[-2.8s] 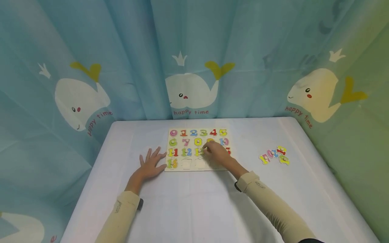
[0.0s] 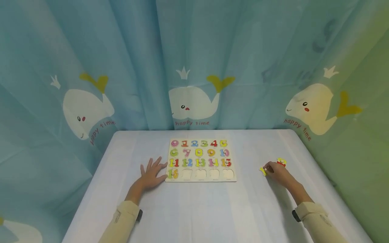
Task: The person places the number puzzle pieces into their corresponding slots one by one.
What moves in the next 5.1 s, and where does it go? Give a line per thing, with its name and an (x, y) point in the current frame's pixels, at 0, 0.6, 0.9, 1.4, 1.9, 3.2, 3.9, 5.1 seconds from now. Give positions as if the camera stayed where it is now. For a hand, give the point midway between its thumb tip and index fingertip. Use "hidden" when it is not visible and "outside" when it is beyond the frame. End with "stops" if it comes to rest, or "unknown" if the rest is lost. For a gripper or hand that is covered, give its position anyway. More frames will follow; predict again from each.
yellow and pink number 17 puzzle piece: (264, 171) (264, 172) (264, 172) (264, 172) (250, 167) (187, 173) stops
right hand: (266, 172) (266, 172) (265, 172) (265, 172) (251, 167) (188, 174) (192, 171) (283, 163)

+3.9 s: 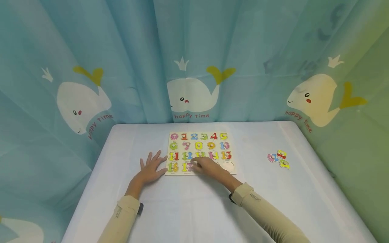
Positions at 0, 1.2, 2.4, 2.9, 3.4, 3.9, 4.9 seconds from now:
red and yellow number 18 puzzle piece: (282, 155) (280, 153) (249, 151) (216, 165) (203, 167) stops
right hand: (192, 166) (284, 156) (251, 151) (218, 164) (204, 168) (201, 168) (254, 153)

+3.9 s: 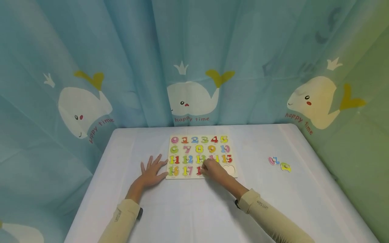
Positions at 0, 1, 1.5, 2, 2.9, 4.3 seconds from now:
yellow and green number 19 puzzle piece: (286, 167) (286, 167) (284, 167) (282, 166) (227, 171) (215, 170)
right hand: (201, 171) (254, 155) unknown

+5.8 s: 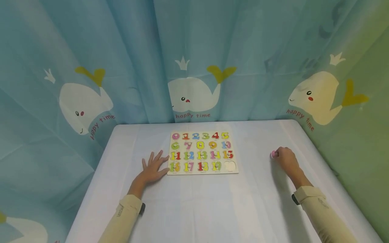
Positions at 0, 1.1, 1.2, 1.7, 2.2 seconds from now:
blue and pink number 20 puzzle piece: (275, 155) (231, 164) stops
right hand: (276, 156) (234, 165) (233, 165) stops

